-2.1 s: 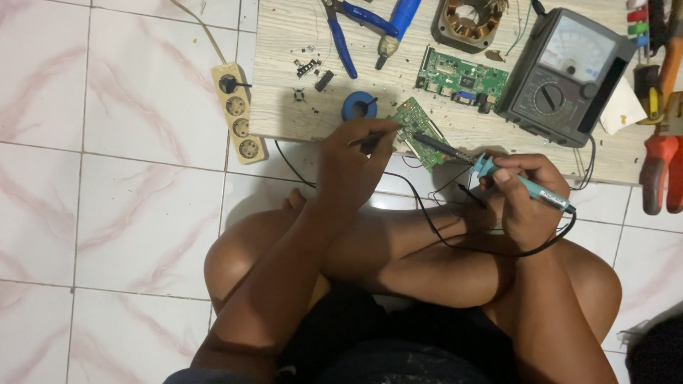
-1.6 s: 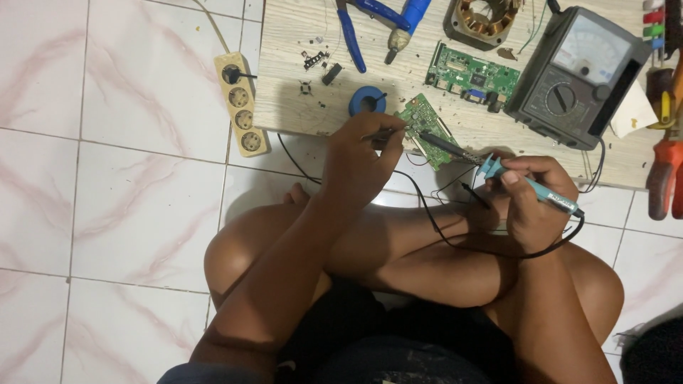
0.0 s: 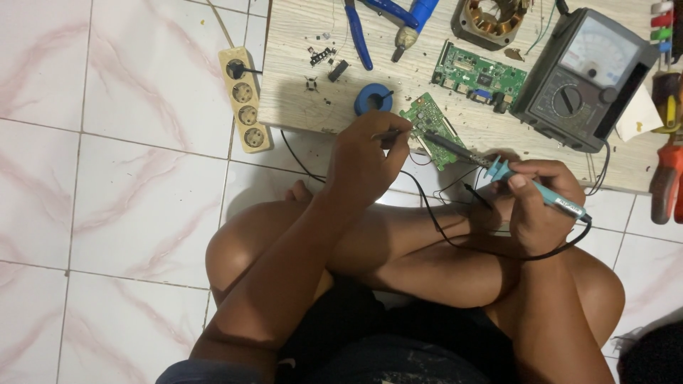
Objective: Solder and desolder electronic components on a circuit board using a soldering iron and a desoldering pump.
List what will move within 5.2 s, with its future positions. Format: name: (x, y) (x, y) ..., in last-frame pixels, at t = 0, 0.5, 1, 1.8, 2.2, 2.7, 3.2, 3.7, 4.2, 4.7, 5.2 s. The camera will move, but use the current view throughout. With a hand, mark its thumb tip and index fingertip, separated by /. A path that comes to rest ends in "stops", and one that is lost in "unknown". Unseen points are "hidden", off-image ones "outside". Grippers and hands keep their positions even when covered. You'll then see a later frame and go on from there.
metal tweezers: (390, 135) (389, 136) (389, 135) (390, 136) (390, 136) (390, 136) (390, 136) (391, 135) (392, 133) (405, 139) (407, 142)
left hand: (404, 136)/(407, 127) (405, 137)/(408, 128) (404, 137)/(408, 127) (405, 138)/(408, 127) (404, 136)/(408, 128) (405, 137)/(410, 127) (405, 136)/(408, 127) (405, 137)/(408, 128) (406, 133)/(410, 123) (418, 136)/(422, 128) (418, 139)/(423, 130)

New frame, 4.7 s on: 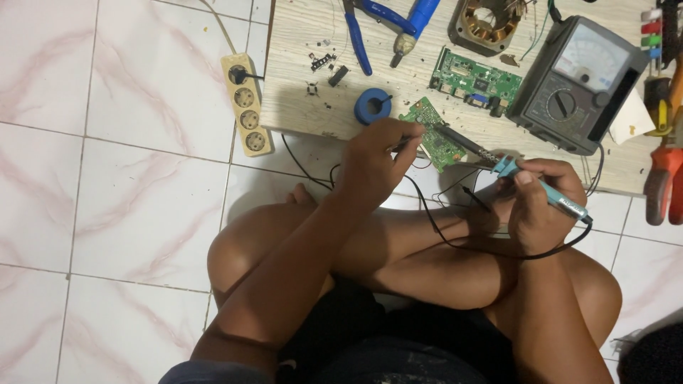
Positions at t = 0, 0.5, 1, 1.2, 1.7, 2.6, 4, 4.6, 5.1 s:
light blue soldering iron: (507, 166) (506, 166) (506, 166) (505, 166) (506, 167) (508, 168) (580, 259) (585, 256) (563, 247)
metal tweezers: (403, 142) (405, 145) (407, 146) (406, 147) (358, 109) (366, 110) hidden hidden (455, 219)
left hand: (417, 139)/(420, 131) (417, 142)/(422, 133) (417, 141)/(423, 134) (416, 141)/(423, 134) (378, 101)/(377, 92) (388, 101)/(384, 96) (346, 126)/(368, 121) (417, 163)/(427, 159) (453, 211)/(514, 216)
right hand: (525, 172)/(526, 170) (523, 172)/(524, 167) (522, 172)/(525, 169) (522, 173)/(524, 169) (524, 170)/(526, 168) (526, 173)/(529, 169) (603, 284)/(606, 273) (612, 273)/(581, 275) (595, 265)/(569, 267)

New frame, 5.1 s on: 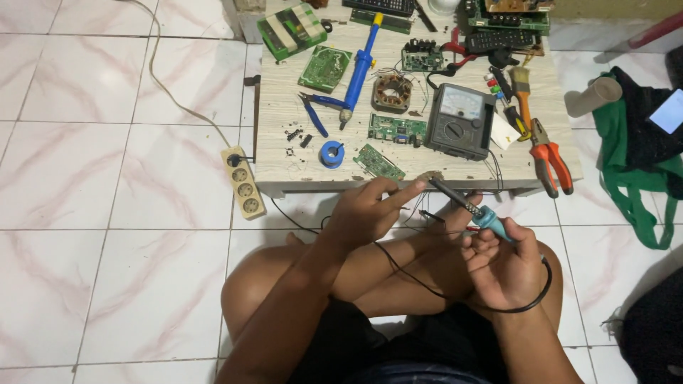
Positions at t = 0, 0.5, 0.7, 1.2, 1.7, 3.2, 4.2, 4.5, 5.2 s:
light blue soldering iron: (485, 218) (477, 217) (487, 208) (478, 172) (458, 168) (439, 179) stops
metal tweezers: (393, 198) (368, 178) (360, 172) (342, 149) (337, 143) (364, 172) stops
left hand: (393, 197)/(423, 182) (391, 196)/(409, 166) (360, 173)/(358, 154) (347, 153)/(341, 143) (336, 153)/(330, 135) (365, 177)/(357, 155) stops
right hand: (510, 224)/(493, 230) (494, 226)/(490, 214) (500, 221)/(505, 211) (497, 178)/(500, 178) (472, 169)/(473, 168) (447, 175)/(453, 176) stops

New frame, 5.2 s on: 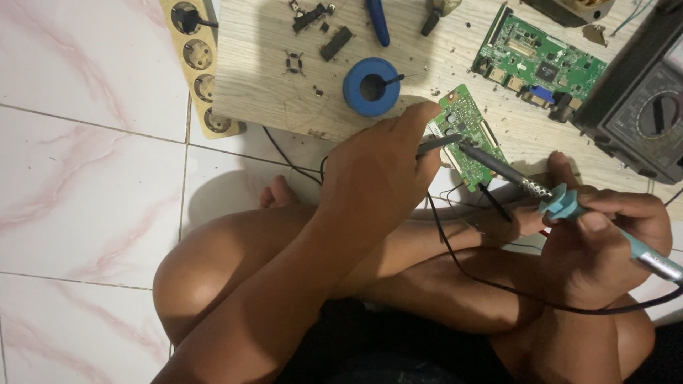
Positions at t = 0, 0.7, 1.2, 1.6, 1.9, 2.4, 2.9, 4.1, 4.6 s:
right hand: (586, 213)/(597, 209) (587, 210)/(593, 211) (589, 214)/(595, 210) (596, 215)/(598, 210) (591, 216)/(596, 212) (584, 210)/(583, 209) stops

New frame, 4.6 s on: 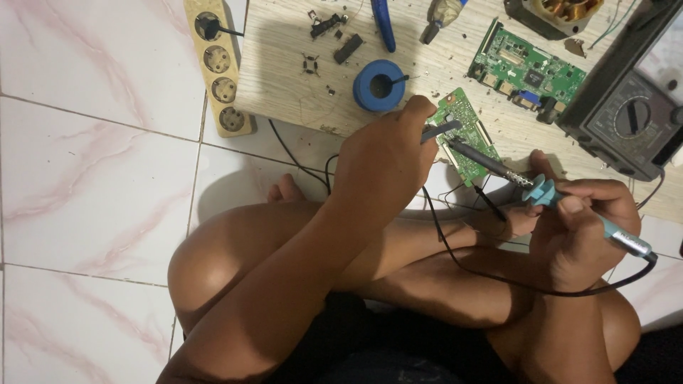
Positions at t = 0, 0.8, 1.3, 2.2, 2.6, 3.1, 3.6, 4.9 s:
light blue soldering iron: (541, 192) (540, 191) (540, 191) (613, 179) (596, 166) (571, 161) (572, 165) outside
metal tweezers: (435, 131) (435, 131) (379, 85) (429, 135) (449, 155) (457, 163) (465, 170) (391, 73)
blue spool of solder wire: (379, 86) (379, 86) (379, 86) (472, 162) (490, 180) (489, 186) (494, 206) hidden
left hand: (432, 147)/(428, 113) (430, 144)/(428, 111) (386, 118)/(382, 74) (489, 186)/(478, 146) (518, 209)/(496, 158) (504, 215)/(485, 166) (511, 222)/(506, 187) (385, 88)/(399, 67)
right hand: (567, 198)/(571, 199) (569, 197)/(570, 197) (567, 196)/(567, 198) (631, 211)/(633, 207) (545, 203)/(585, 198) (510, 206)/(568, 188) (518, 208)/(566, 194) (649, 264)/outside

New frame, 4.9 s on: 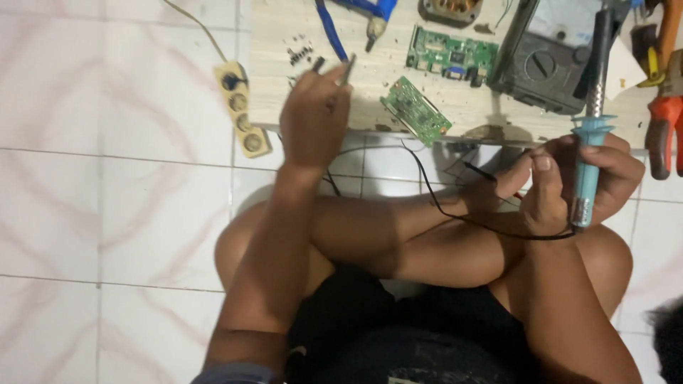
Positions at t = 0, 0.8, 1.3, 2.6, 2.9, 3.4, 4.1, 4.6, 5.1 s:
light blue soldering iron: (591, 128) outside (675, 157) (475, 137) (483, 136) (461, 154) (464, 151) (501, 136) (485, 147)
metal tweezers: (346, 75) (347, 97) stops
blue spool of solder wire: hidden (455, 148) (437, 179) (376, 139) (380, 152) (396, 169) (399, 165) (356, 130) (364, 135)
left hand: (339, 82)/(348, 68) (450, 165)/(436, 146) (437, 182)/(444, 166) (399, 139)/(395, 131) (410, 162)/(404, 153) (419, 175)/(428, 170) (423, 173)/(424, 175) (373, 120)/(373, 124) (371, 122)/(372, 127)
right hand: (547, 155)/(583, 156) (670, 200)/outside (632, 186)/(651, 180) (454, 166)/(470, 159) (459, 165)/(479, 160) (446, 183)/(461, 178) (446, 179)/(466, 175) (513, 158)/(515, 152) (499, 148)/(508, 148)

